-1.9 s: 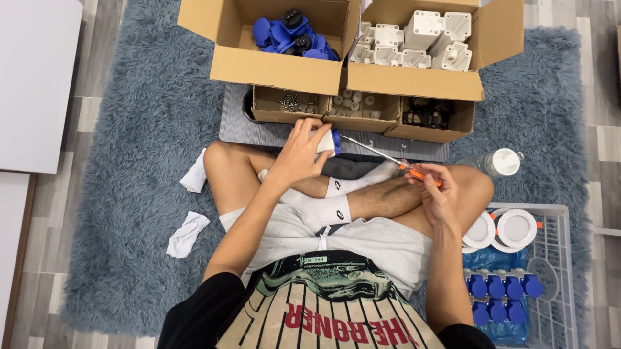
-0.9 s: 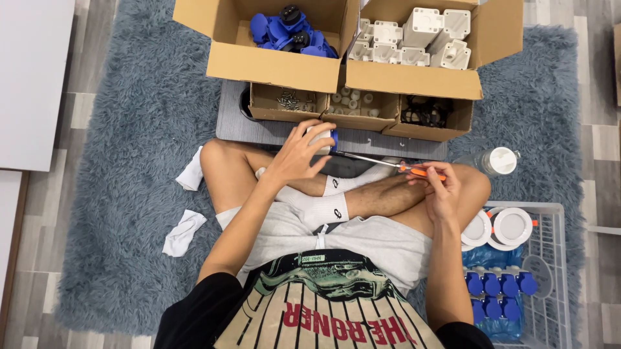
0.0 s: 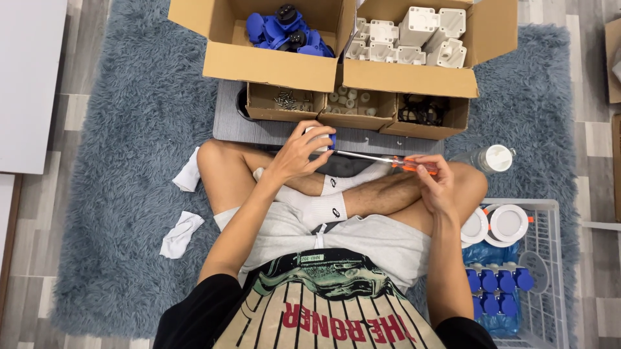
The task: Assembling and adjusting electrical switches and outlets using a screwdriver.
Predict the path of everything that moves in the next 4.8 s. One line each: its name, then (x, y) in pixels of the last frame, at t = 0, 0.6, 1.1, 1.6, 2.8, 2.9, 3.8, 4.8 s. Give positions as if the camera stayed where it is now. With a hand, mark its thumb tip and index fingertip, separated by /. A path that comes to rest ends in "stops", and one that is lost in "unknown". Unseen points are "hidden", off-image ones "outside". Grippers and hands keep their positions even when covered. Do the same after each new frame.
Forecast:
small metal screw: hidden hidden hidden hidden (334, 147) (335, 147) (292, 105) hidden
left hand: (332, 150)/(332, 145) (332, 149)/(334, 145) (330, 150)/(335, 145) (326, 152)/(334, 145) (334, 148)/(337, 141) (334, 148)/(339, 140) (291, 106)/(290, 108) (331, 155)/(334, 136)
right hand: (420, 164)/(419, 159) (420, 158)/(412, 156) (406, 167)/(408, 157) (405, 166)/(408, 155) (420, 163)/(413, 160) stops

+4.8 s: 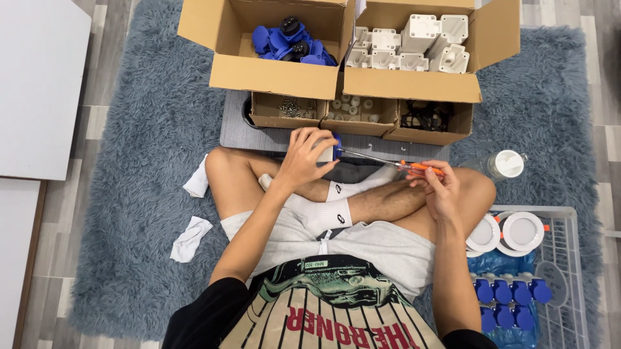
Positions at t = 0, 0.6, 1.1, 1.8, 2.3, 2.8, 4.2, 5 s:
orange-handled screwdriver: (394, 163) (392, 166) (393, 164) (392, 165) (392, 166) (391, 167) (391, 167) (386, 177)
small metal screw: hidden hidden hidden hidden hidden hidden (339, 153) (305, 125)
left hand: (336, 160)/(338, 141) (336, 156)/(338, 151) (336, 155)/(337, 150) (336, 155)/(340, 150) (336, 155)/(340, 150) (335, 156)/(341, 151) (335, 150)/(338, 149) (302, 127)/(303, 127)
right hand: (431, 168)/(426, 162) (429, 168)/(424, 163) (430, 168)/(426, 163) (426, 164)/(419, 161) (414, 173)/(416, 162) (413, 169)/(410, 163) (424, 166)/(418, 163) (408, 172)/(405, 171)

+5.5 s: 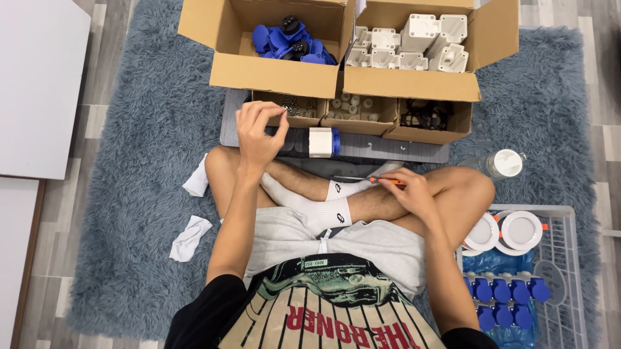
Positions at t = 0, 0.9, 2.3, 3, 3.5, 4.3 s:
orange-handled screwdriver: (371, 179) (361, 182) (326, 192) stops
blue and black lidded socket: (336, 142) (336, 142) (327, 144) (330, 167) (339, 196) (314, 186)
black rubber gasket: hidden hidden hidden hidden (346, 195) (440, 108)
left hand: (284, 111)/(285, 112) (278, 103)/(278, 102) (329, 161)/(337, 139) (336, 181)/(336, 163) (345, 211)/(341, 191) (323, 199)/(310, 179)
right hand: (382, 182)/(379, 178) (373, 193)/(368, 188) (351, 214)/(346, 208) (354, 197)/(350, 191) (354, 184)/(346, 180) (458, 115)/(454, 109)

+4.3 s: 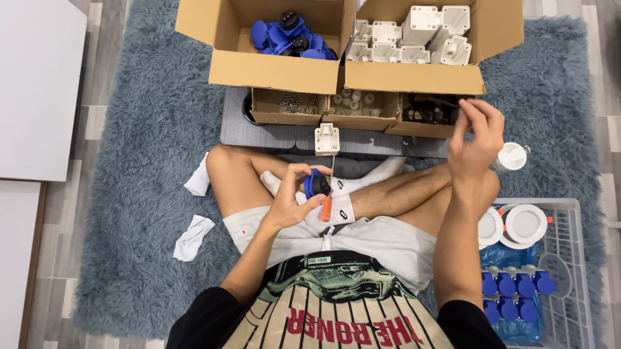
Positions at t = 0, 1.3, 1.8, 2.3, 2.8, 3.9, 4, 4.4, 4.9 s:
orange-handled screwdriver: (330, 190) (354, 190) (353, 205) (354, 205) (353, 209) (345, 212) stops
blue and black lidded socket: (316, 184) (294, 179) (285, 179) stops
left hand: (326, 197)/(311, 177) (279, 173)/(300, 168) (286, 170)/(294, 171) (304, 173)/(301, 175) (304, 171)/(302, 178) stops
right hand: (462, 109)/(459, 103) (357, 201)/(356, 191) (373, 218)/(369, 203) (366, 219)/(366, 208) (366, 221)/(366, 210) (357, 227)/(353, 215) stops

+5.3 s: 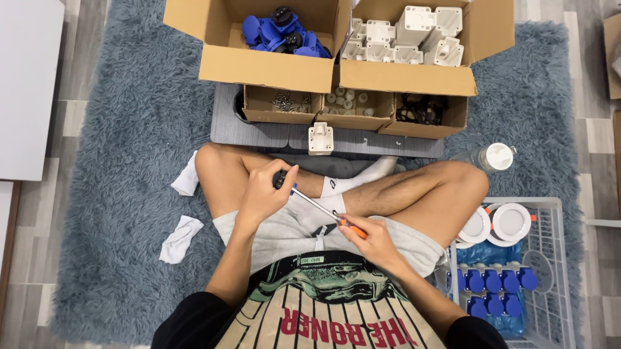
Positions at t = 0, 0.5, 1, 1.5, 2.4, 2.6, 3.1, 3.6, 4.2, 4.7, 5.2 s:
orange-handled screwdriver: (333, 215) (332, 215) (332, 210) (331, 215) (330, 213) (333, 212) (330, 214) (328, 215) (344, 186) (334, 170) (334, 170)
blue and black lidded socket: (283, 179) (283, 178) (281, 177) (283, 177) (280, 174) (284, 176) (282, 176) (279, 175) (284, 170) (309, 180) (327, 195)
left hand: (298, 168)/(294, 179) (294, 163)/(295, 175) (291, 163)/(292, 175) (293, 163)/(293, 174) (293, 161)/(292, 172) (298, 166)/(296, 177) (293, 162)/(292, 176) (288, 160)/(287, 173) (308, 175)/(291, 151) (296, 166)/(319, 167) (321, 181)/(339, 179)
right hand: (344, 227)/(338, 219) (346, 223)/(337, 225) (340, 225)/(339, 212) (344, 224)/(335, 223) (342, 228)/(337, 219) (345, 226)/(339, 216) (341, 225)/(336, 217) (341, 222)/(334, 229) (346, 201)/(348, 183) (339, 200)/(339, 181) (326, 207)/(333, 181)

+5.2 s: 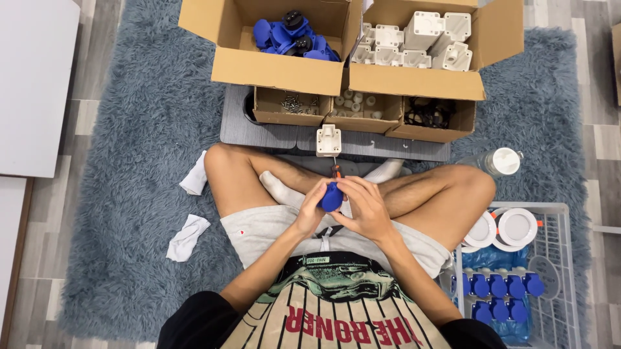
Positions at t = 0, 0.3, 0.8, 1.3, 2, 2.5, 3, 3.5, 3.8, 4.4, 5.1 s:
blue and black lidded socket: (331, 196) (333, 204) (330, 207) (333, 202) (332, 195) (332, 197) (332, 197) (330, 196) (334, 199) (336, 194) (301, 123)
left hand: (324, 182)/(342, 181) (322, 180)/(339, 190) (322, 184)/(338, 210) (330, 185)/(344, 197) (341, 209)/(341, 181) (338, 210)/(338, 180) (335, 211)/(338, 183) (329, 203)/(333, 179) (338, 211)/(338, 185) (338, 214)/(334, 175) (305, 128)/(302, 108)
right hand: (330, 208)/(336, 182) (329, 221)/(338, 191) (362, 198)/(354, 199) (327, 216)/(341, 189) (349, 200)/(345, 177) (343, 203)/(341, 189) (348, 199)/(345, 188) (343, 204)/(345, 195) (360, 191)/(350, 185) (348, 198)/(346, 187) (357, 204)/(350, 196)

